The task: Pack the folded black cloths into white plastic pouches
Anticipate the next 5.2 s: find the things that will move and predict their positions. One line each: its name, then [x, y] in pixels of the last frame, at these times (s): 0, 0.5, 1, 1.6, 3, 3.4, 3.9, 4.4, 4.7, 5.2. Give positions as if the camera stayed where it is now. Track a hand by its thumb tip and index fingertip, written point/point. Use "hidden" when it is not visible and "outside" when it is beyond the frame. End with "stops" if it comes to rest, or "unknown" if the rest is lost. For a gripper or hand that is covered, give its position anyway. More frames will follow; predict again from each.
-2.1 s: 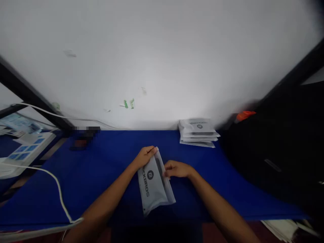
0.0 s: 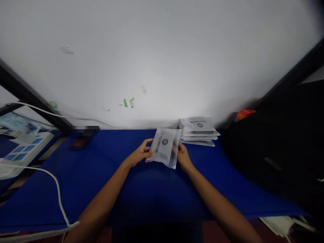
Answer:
frosted white ROCKBROS pouch: [165, 147] [153, 136] [158, 137] stops
frosted white ROCKBROS pouch: [198, 125] [198, 125] [198, 125] [198, 125] [198, 125] [198, 125] [198, 125] [198, 125] [198, 125] [193, 136]
black cloth: hidden [162, 159] [169, 156] [174, 161] [159, 178] [158, 179] [160, 169] [163, 194] stops
left hand: [156, 153]/[154, 140] [135, 137]/[125, 129] [152, 146]/[153, 140] [161, 168]/[164, 159] [147, 155]/[146, 157] [146, 155]/[145, 157] [145, 161]/[144, 156] [141, 195]/[141, 191] [135, 193]/[139, 177] [126, 192]/[127, 182]
right hand: [169, 145]/[169, 140] [166, 151]/[169, 153] [171, 144]/[178, 150] [181, 148]/[187, 153] [186, 170]/[178, 157] [186, 176]/[177, 159] [184, 160]/[183, 152] [195, 160]/[193, 162] [195, 132]/[195, 136] [202, 137]/[201, 137]

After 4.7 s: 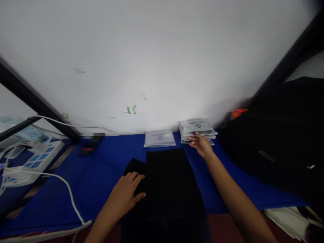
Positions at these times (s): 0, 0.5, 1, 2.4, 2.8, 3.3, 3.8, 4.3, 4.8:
frosted white ROCKBROS pouch: [196, 126] [192, 135] [176, 173] [162, 182] [154, 167] [158, 169] [170, 148] [163, 137] [161, 135]
left hand: [142, 191]/[144, 177] [133, 191]/[133, 183] [153, 153]/[152, 152] [161, 150]/[157, 156] [144, 142]/[143, 147] [151, 144]/[148, 150] [151, 148]/[160, 151] [155, 143]/[154, 146] [156, 141]/[152, 138]
right hand: [194, 132]/[194, 136] [200, 136]/[199, 136] [184, 162]/[183, 165] [167, 157]/[172, 162] [166, 169]/[173, 172] [167, 159]/[164, 154] [176, 148]/[173, 147] [177, 145]/[177, 144] [175, 145]/[173, 151]

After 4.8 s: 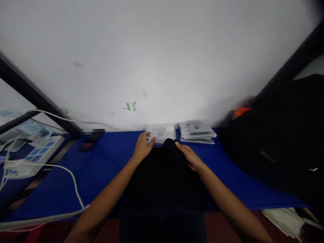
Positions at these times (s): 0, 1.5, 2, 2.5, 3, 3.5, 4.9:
frosted white ROCKBROS pouch: [196, 127] [196, 127] [196, 127] [196, 127] [196, 127] [191, 143] [150, 181]
black cloth: [172, 155] [167, 172] [167, 171] [166, 177] stops
left hand: [155, 139]/[152, 135] [152, 158]/[152, 159] [154, 156]/[152, 154] [145, 191]/[146, 184] [144, 187]/[141, 163] [145, 169]/[144, 159] [138, 150]/[139, 156]
right hand: [174, 143]/[172, 149] [193, 174]/[188, 166] [184, 147]/[184, 143] [190, 180]/[195, 180] [194, 133]/[194, 137] [200, 141]/[203, 149] [173, 176]/[165, 171]

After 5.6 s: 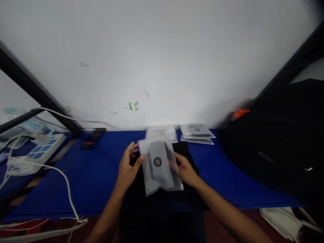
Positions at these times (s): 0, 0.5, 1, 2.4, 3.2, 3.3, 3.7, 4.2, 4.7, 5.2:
frosted white ROCKBROS pouch: [159, 165] [163, 145] [162, 132] stops
frosted white ROCKBROS pouch: [196, 130] [196, 130] [196, 130] [196, 130] [196, 130] [196, 130] [196, 130] [198, 133] [177, 194] [158, 177]
black cloth: hidden [172, 167] hidden [169, 172] [167, 170] [167, 171] [171, 158] stops
left hand: [144, 156]/[140, 146] [150, 144]/[150, 142] [152, 128]/[148, 124] [156, 171]/[158, 163] [154, 163]/[153, 161] [152, 162]/[151, 163] [149, 187]/[153, 176] [151, 187]/[148, 160] [164, 161]/[165, 167] [144, 151]/[146, 157]
right hand: [166, 162]/[162, 157] [179, 155]/[175, 150] unknown

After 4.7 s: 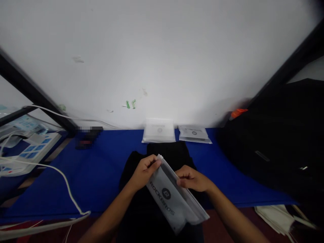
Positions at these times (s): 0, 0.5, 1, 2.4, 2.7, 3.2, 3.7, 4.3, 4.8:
frosted white ROCKBROS pouch: [175, 194] [155, 177] [163, 190] [162, 126] [161, 129] [160, 133] stops
black cloth: hidden hidden hidden [175, 171] [177, 167] [178, 162] [178, 157] [161, 170] [167, 170]
left hand: [162, 161]/[162, 166] [141, 151]/[143, 157] [152, 157]/[151, 165] [154, 122]/[155, 115] [165, 135]/[168, 130] [160, 138]/[160, 132] [175, 166]/[170, 147] [122, 166]/[125, 157] [148, 152]/[149, 152]
right hand: [175, 181]/[180, 188] [169, 173]/[172, 180] [167, 178]/[162, 169] [179, 169]/[175, 159] [181, 169]/[176, 159] [184, 158]/[181, 154] [187, 152]/[184, 150] [190, 167]/[191, 167] [191, 160]/[186, 157]

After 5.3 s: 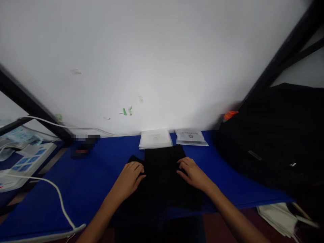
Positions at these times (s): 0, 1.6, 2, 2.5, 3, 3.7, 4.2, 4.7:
frosted white ROCKBROS pouch: [191, 137] hidden [177, 219] [165, 205] [145, 189] [160, 196] [157, 159] [156, 137]
black cloth: [161, 178] [154, 171] stops
left hand: [146, 177]/[145, 176] [147, 174]/[149, 165] [165, 177]/[162, 187] [152, 170]/[154, 178] [129, 158]/[131, 164] [148, 165]/[149, 169] [140, 163]/[140, 161] [150, 135]/[146, 135]

